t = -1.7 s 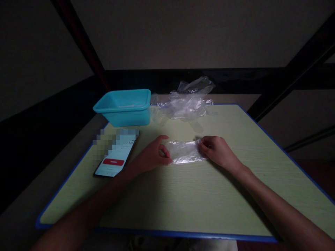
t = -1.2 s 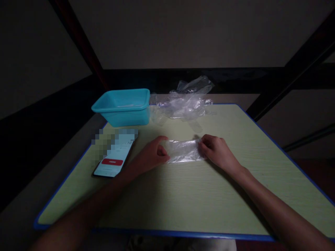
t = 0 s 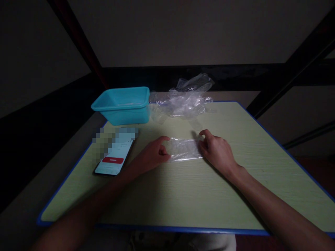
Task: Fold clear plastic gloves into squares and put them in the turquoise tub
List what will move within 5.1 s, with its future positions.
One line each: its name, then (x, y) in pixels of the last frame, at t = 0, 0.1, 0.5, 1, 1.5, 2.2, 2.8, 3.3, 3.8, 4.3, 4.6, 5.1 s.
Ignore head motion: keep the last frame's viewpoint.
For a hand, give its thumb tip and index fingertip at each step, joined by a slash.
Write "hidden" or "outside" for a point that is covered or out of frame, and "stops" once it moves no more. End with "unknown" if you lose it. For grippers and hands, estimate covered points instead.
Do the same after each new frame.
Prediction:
folded clear plastic glove: (185, 149) (185, 149) (184, 149) (186, 150) (189, 148) (189, 148) (188, 150) (189, 150) (188, 151) (184, 150) (193, 151) (189, 148)
left hand: (169, 157)/(172, 143) (169, 157)/(172, 143) (168, 158)/(172, 143) (174, 150)/(177, 142) (195, 170)/(192, 148) stops
right hand: (203, 143)/(199, 137) (203, 143)/(199, 136) (201, 142)/(199, 138) (201, 142)/(201, 139) (202, 141)/(204, 131) (204, 143)/(201, 131) (189, 158)/(191, 141) (189, 158)/(190, 141) (189, 159)/(191, 141) (188, 159)/(190, 141) (191, 159)/(193, 139) (191, 160)/(192, 142)

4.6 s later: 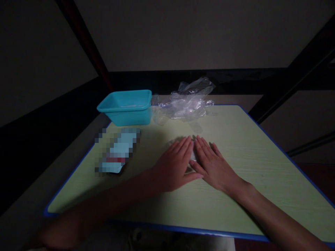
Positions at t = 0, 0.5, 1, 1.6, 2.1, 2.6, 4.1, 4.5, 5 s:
folded clear plastic glove: (191, 153) (188, 150) (188, 152) (188, 152) (189, 152) (191, 151) (191, 152) (197, 157) (206, 169)
left hand: (202, 176)/(193, 144) (208, 181)/(197, 146) (189, 171)/(185, 147) (186, 171)/(183, 147) (186, 171)/(184, 147) (185, 170)/(190, 159) (183, 164)/(190, 151) (186, 163)/(191, 164) (199, 186)/(209, 187)
right hand: (189, 161)/(192, 141) (190, 162)/(191, 144) (189, 162)/(193, 144) (190, 165)/(195, 143) (193, 166)/(197, 143) (198, 162)/(192, 156) (205, 155)/(200, 158) (212, 151)/(207, 150) (211, 142)/(211, 131)

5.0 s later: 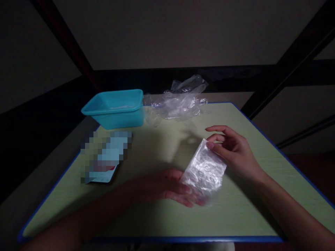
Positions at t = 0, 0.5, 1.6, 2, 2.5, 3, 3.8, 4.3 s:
folded clear plastic glove: (204, 172) (196, 177) (183, 156) (184, 156) (184, 153) (185, 151) (184, 151) (186, 155)
left hand: (197, 193)/(207, 191) (195, 173)/(192, 183) (178, 151)/(178, 155) (177, 153)/(177, 154) (177, 152)/(175, 157) (179, 152)/(181, 150) (177, 152)/(177, 152) (177, 152)/(179, 155)
right hand: (207, 143)/(207, 131) (195, 152)/(195, 139) (191, 152)/(195, 137) (190, 155)/(196, 137) (190, 154)/(197, 137) (192, 149)/(198, 136) (192, 150)/(197, 136) (195, 153)/(198, 142)

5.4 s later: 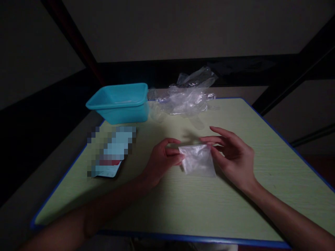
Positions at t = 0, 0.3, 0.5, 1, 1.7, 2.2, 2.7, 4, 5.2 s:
folded clear plastic glove: (198, 160) (199, 162) (199, 164) (199, 168) (200, 169) (197, 162) (197, 163) (194, 162) (187, 148)
left hand: (187, 157)/(181, 144) (187, 157)/(182, 146) (188, 159)/(183, 147) (189, 155)/(189, 158) (193, 155)/(188, 162) (188, 148)/(184, 156) (189, 158)/(187, 163) (185, 157)/(184, 162) (178, 146)/(182, 141)
right hand: (207, 147)/(210, 129) (208, 139)/(198, 144) (199, 150)/(198, 155) (197, 152)/(197, 161) (201, 152)/(205, 163) (199, 146)/(196, 154) (203, 147)/(207, 157) (200, 157)/(205, 165) (205, 151)/(196, 133)

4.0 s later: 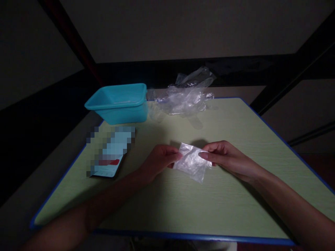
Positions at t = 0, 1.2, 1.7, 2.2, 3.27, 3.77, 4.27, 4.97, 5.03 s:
folded clear plastic glove: (193, 161) (185, 147) (182, 143) (176, 137) (196, 147) (199, 145) (202, 143) (222, 133) (224, 132)
turquoise plastic tub: (119, 104) (119, 104) (119, 104) (119, 104) (119, 104) (119, 104) (122, 104) (171, 128) (173, 128)
left hand: (184, 157)/(182, 161) (177, 145)/(180, 141) (175, 141)/(179, 138) (176, 140)/(179, 143) (139, 108)/(137, 109) (125, 104)/(122, 108) (131, 107)/(126, 109) (177, 139)/(168, 144) (178, 141)/(171, 146)
right hand: (199, 156)/(203, 164) (203, 150)/(195, 132) (189, 158)/(192, 153) (201, 155)/(183, 148) (198, 143)/(195, 141) unknown

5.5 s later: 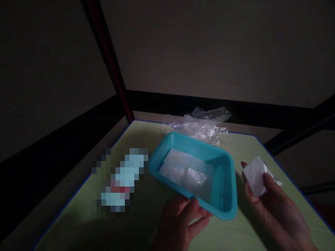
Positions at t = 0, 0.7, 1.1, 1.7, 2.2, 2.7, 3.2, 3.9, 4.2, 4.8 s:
folded clear plastic glove: (258, 176) (235, 162) (191, 158) (178, 169) (176, 168) (176, 168) (178, 170) (174, 166) stops
left hand: (199, 200)/(198, 205) (192, 174)/(198, 179) (151, 157)/(154, 154) (148, 181)/(155, 184) (150, 186)/(159, 188) (151, 185)/(159, 188) (149, 185)/(159, 189) (156, 183)/(165, 183) stops
right hand: (257, 175)/(253, 164) (238, 152)/(233, 148) (191, 155)/(188, 149) (176, 168)/(174, 159) (174, 166)/(173, 158) (174, 166)/(173, 161) (180, 168)/(179, 161) (174, 167)/(172, 158) (173, 158)/(178, 160) (186, 174)/(180, 162)

